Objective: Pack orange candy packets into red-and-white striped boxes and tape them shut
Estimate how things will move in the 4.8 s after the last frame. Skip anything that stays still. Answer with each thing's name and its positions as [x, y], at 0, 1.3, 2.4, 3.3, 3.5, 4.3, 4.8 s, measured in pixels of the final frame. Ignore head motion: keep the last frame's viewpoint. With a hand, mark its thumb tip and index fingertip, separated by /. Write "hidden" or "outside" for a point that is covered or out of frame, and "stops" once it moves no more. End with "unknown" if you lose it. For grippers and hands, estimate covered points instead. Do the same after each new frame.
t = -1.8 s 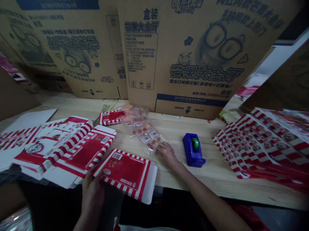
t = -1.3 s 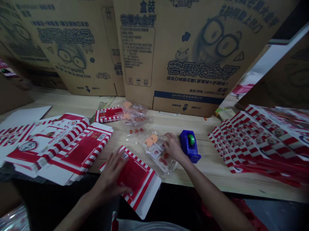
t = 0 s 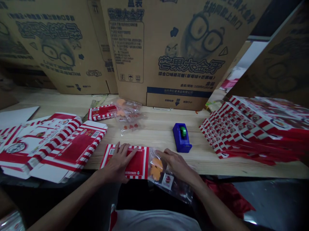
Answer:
red-and-white striped box: [127, 162] [134, 150] [161, 186] [162, 195] stops
left hand: [126, 175]/[137, 148] [139, 167]/[137, 138] [151, 167]/[148, 154] [149, 161]/[147, 168] [149, 161]/[146, 153] [154, 163]/[154, 163] [155, 164]/[154, 166]
right hand: [166, 160]/[156, 154] [158, 162]/[162, 156] [173, 164]/[172, 154] [170, 162]/[169, 159] [171, 162]/[170, 163] [168, 160]/[170, 163] [171, 164]/[172, 165]

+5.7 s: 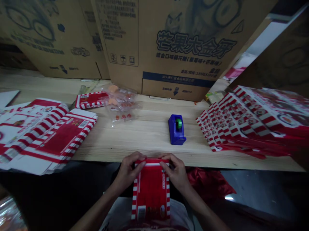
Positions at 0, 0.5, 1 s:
right hand: [162, 162]/[162, 163] [181, 134]/[180, 137] [181, 145]/[180, 148]

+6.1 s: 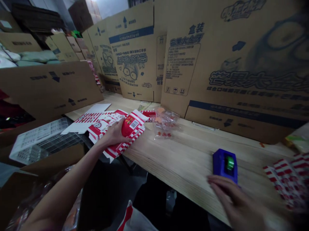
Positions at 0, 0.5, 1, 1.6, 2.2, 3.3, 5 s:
red-and-white striped box: [129, 127] [181, 181] [183, 184] [179, 207] [178, 209] [181, 214] [154, 191]
left hand: [132, 140]/[125, 119] [177, 181]/[171, 159] [174, 181]/[174, 187] [172, 174]/[173, 164] [176, 171]/[177, 169] [176, 175]/[173, 178] [178, 169]/[177, 167]

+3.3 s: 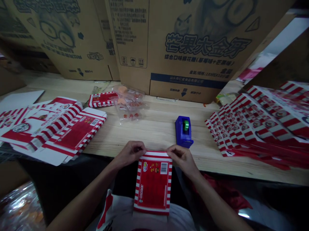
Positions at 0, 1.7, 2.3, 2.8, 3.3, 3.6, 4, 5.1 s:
red-and-white striped box: [154, 182] [127, 176] [125, 185] [121, 189] [122, 180] [123, 157] [129, 148] [101, 166]
clear packet of orange candy: [129, 97] [129, 97] [129, 97] [129, 97] [129, 97] [129, 97] [127, 95] [152, 147]
left hand: [146, 152]/[144, 156] [147, 147]/[146, 145] [149, 158]/[150, 156] [147, 158]/[146, 156] [135, 152]/[136, 152] [103, 136]/[102, 133] [122, 153]/[123, 136] [109, 176]/[107, 147]

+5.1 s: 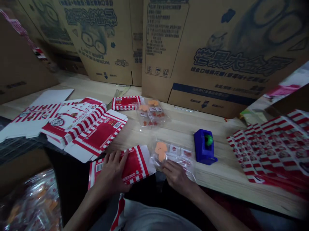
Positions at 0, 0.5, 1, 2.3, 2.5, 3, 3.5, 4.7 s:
red-and-white striped box: [122, 169] [126, 172] [133, 169] [173, 190] [173, 194] [172, 190] [171, 202] [172, 200]
clear packet of orange candy: [173, 158] [167, 163] [162, 161] [175, 159] [175, 162] [174, 157] hidden hidden
left hand: [128, 181]/[128, 151] [132, 183]/[132, 154] [139, 181]/[139, 154] [164, 175]/[160, 154] [167, 178]/[163, 159] [165, 171]/[158, 151] [166, 173]/[161, 173] [164, 168]/[163, 172]
right hand: [164, 170]/[160, 176] [157, 145]/[154, 148] [170, 148]/[167, 143] [187, 175]/[188, 161] [184, 175]/[187, 165] [183, 171]/[187, 155] [183, 172]/[182, 178] [179, 169]/[177, 177]

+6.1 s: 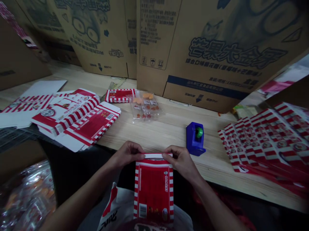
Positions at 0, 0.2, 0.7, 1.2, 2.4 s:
red-and-white striped box: [154, 191] [154, 190] [158, 186] [161, 191] [163, 192]
left hand: [146, 158]/[145, 158] [146, 156]/[144, 158] [155, 160]/[157, 156] [162, 159]/[159, 162] [165, 160]/[162, 162]
right hand: [163, 155]/[163, 158] [163, 154]/[165, 160] [169, 159]/[170, 162] [174, 162]/[176, 164] [200, 155]/[195, 158]

